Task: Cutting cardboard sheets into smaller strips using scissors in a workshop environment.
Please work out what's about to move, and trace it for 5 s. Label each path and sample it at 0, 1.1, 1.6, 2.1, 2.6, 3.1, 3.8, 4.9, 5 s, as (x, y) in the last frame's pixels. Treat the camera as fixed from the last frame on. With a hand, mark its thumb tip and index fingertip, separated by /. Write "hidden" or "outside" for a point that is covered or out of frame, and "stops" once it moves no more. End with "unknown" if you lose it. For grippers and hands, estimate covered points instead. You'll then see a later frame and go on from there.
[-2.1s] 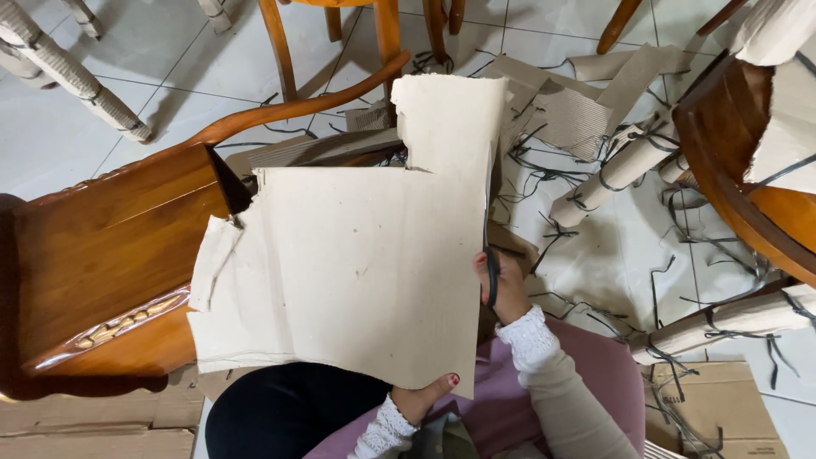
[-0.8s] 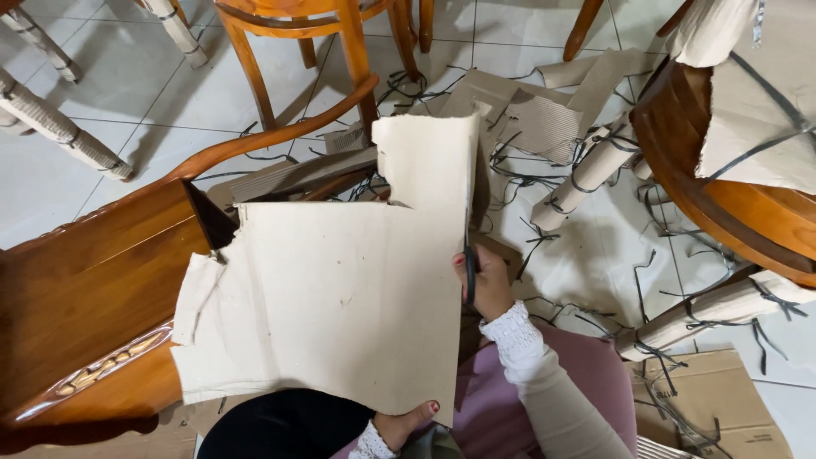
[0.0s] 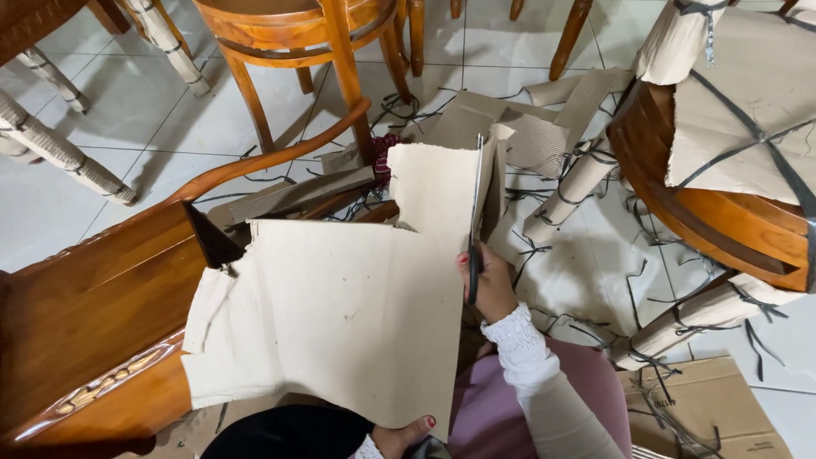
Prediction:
black-handled scissors: (474, 240) (489, 267) (406, 340) (421, 371) (411, 384) (413, 378) (412, 376) stops
large torn cardboard sheet: (342, 306) (310, 228) (250, 259) (270, 258) (279, 260) (284, 252) (331, 240) (337, 239) (339, 238)
brown corrugated cardboard offcut: (495, 179) (522, 218) stops
left hand: (431, 418)/(416, 394) (242, 373)/(225, 340) (291, 346)/(250, 337) (261, 353)/(222, 342) (265, 352)/(227, 337) (271, 353)/(235, 337) (299, 347)/(267, 325) stops
right hand: (458, 251)/(462, 270) (449, 272)/(466, 284) (410, 370)/(397, 381) (418, 394)/(443, 412) (422, 397)/(423, 412) (419, 410)/(429, 414) (414, 389)/(417, 408) (418, 389)/(422, 413) (415, 390)/(424, 411)

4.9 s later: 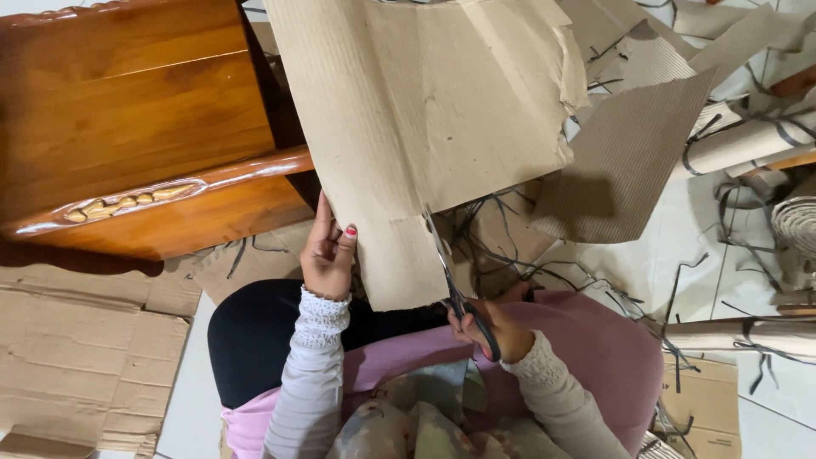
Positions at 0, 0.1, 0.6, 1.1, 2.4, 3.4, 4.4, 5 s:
black-handled scissors: (454, 291) (454, 289) (461, 282) (456, 279) (466, 268) (473, 267) (468, 274) (464, 270)
large torn cardboard sheet: (427, 117) (430, 117) (442, 130) (455, 133) (464, 145) (481, 168) (475, 183) (470, 185)
left hand: (346, 227)/(317, 190) (347, 226)/(317, 189) (366, 242)/(337, 202) (378, 252)/(351, 211) (388, 262)/(364, 215) (383, 246)/(369, 221) (376, 235)/(352, 205) (373, 236)/(352, 206)
right hand: (462, 310)/(453, 330) (458, 309)/(455, 329) (459, 301)/(455, 330) (452, 305)/(471, 333) (462, 284)/(476, 319) (473, 282)/(484, 319) (484, 291)/(484, 332) (465, 289)/(474, 321)

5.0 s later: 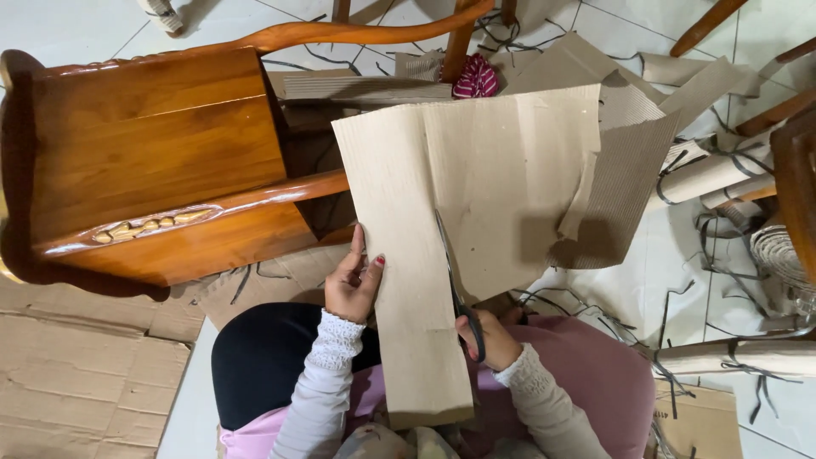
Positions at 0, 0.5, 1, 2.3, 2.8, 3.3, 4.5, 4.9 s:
black-handled scissors: (458, 296) (463, 293) (466, 287) (487, 283) (498, 282) (507, 273) (510, 265) (514, 261)
large torn cardboard sheet: (462, 214) (468, 223) (473, 227) (486, 236) (507, 226) (513, 230) (517, 235) (521, 238)
long rectangular cardboard strip: hidden hidden hidden (441, 294) (449, 301) (453, 304) (452, 307) (453, 311)
left hand: (370, 262)/(351, 233) (379, 268)/(361, 236) (386, 275)/(370, 241) (405, 292)/(394, 251) (412, 301)/(404, 258) (416, 306)/(412, 263) (413, 310)/(413, 270) (416, 310)/(415, 270)
right hand: (458, 314)/(468, 346) (472, 306)/(461, 332) (472, 300)/(471, 333) (489, 288)/(486, 333) (499, 286)/(492, 323) (504, 281)/(496, 316) (514, 276)/(500, 307) (516, 272)/(503, 295)

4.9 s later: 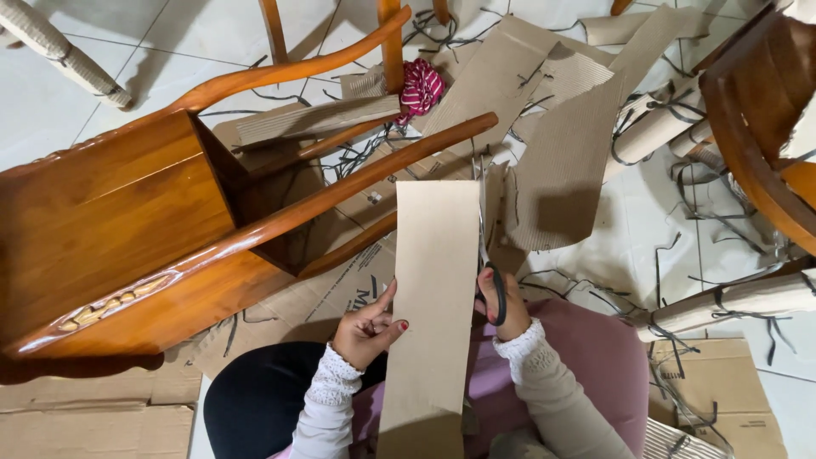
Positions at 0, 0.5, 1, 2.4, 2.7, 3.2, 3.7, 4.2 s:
black-handled scissors: (485, 255) (498, 245) (488, 246) (346, 232) (500, 241) (528, 245) (563, 233) (541, 227)
large torn cardboard sheet: (492, 229) (463, 218) (463, 218) (463, 218) (447, 238) (466, 209) (393, 175) (393, 186)
long rectangular cardboard strip: (431, 319) (428, 321) (393, 300) (187, 250) stops
left hand: (398, 325)/(390, 285) (401, 326)/(392, 283) (365, 304)/(336, 270) (401, 287)/(392, 277) (418, 292)/(389, 261) (404, 286)/(396, 266) (362, 246)/(348, 231) (355, 261)/(346, 244)
right hand: (487, 266)/(483, 291) (499, 255)/(498, 297) (467, 263)/(468, 287) (327, 269)/(337, 262) (469, 271)/(482, 272) (495, 261)/(503, 267) (506, 248)/(531, 247) (482, 243)/(505, 243)

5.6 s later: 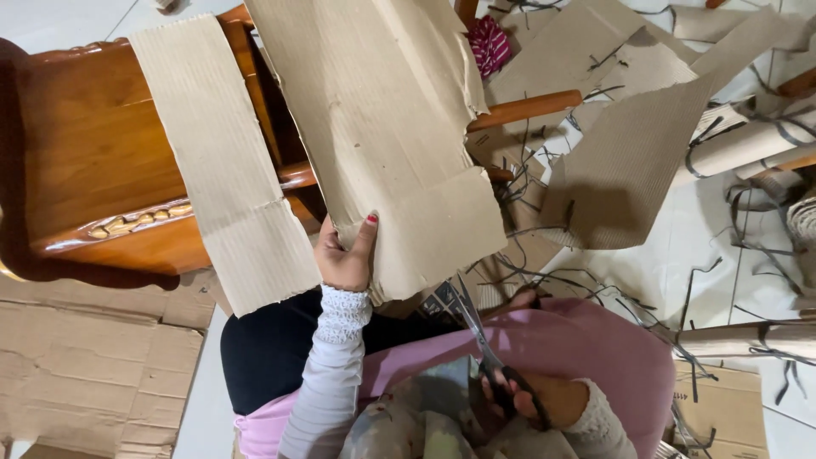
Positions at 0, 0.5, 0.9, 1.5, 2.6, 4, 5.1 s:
black-handled scissors: (486, 351) (478, 329) (470, 330) (467, 329) (466, 318) (459, 278) (497, 254)
large torn cardboard sheet: (389, 128) (375, 140) (376, 144) (378, 147) (380, 154) (413, 144) (508, 148)
left hand: (373, 218)/(353, 195) (365, 222)/(352, 205) (367, 223)/(353, 204) (368, 226)/(353, 208) (370, 228)/(358, 211) (389, 240)/(383, 221) (444, 268)/(435, 248)
right hand: (515, 388)/(501, 394) (482, 356)/(473, 367) (501, 361)/(471, 361) (477, 353)/(474, 367) (473, 347)/(465, 354) (453, 296)/(471, 321) (494, 268)/(494, 308)

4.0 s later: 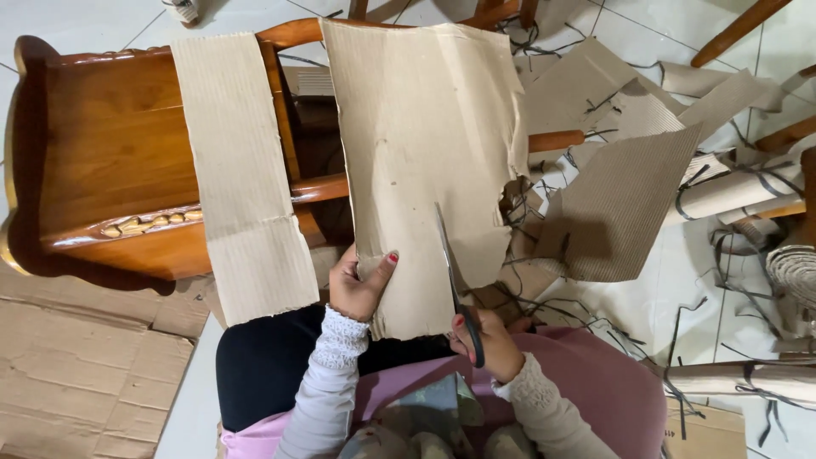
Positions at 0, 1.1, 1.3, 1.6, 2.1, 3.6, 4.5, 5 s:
black-handled scissors: (458, 298) (494, 278) (483, 282) (470, 297) (473, 302) (488, 290) (509, 267) (517, 257)
large torn cardboard sheet: (427, 166) (513, 176) (478, 179) (444, 209) (440, 205) (458, 217) (504, 229) (482, 237)
left hand: (394, 256)/(388, 237) (445, 287)/(437, 267) (440, 286)/(428, 263) (402, 260)/(405, 251) (405, 262)/(407, 273) (425, 275)/(416, 297) (453, 290)/(452, 305) (450, 306)/(454, 311)
right hand: (451, 316)/(467, 342) (491, 291)/(489, 331) (475, 300)/(482, 334) (463, 323)/(476, 353) (475, 321)/(494, 360) (486, 303)/(495, 330) (500, 283)/(504, 329) (515, 270)/(518, 315)

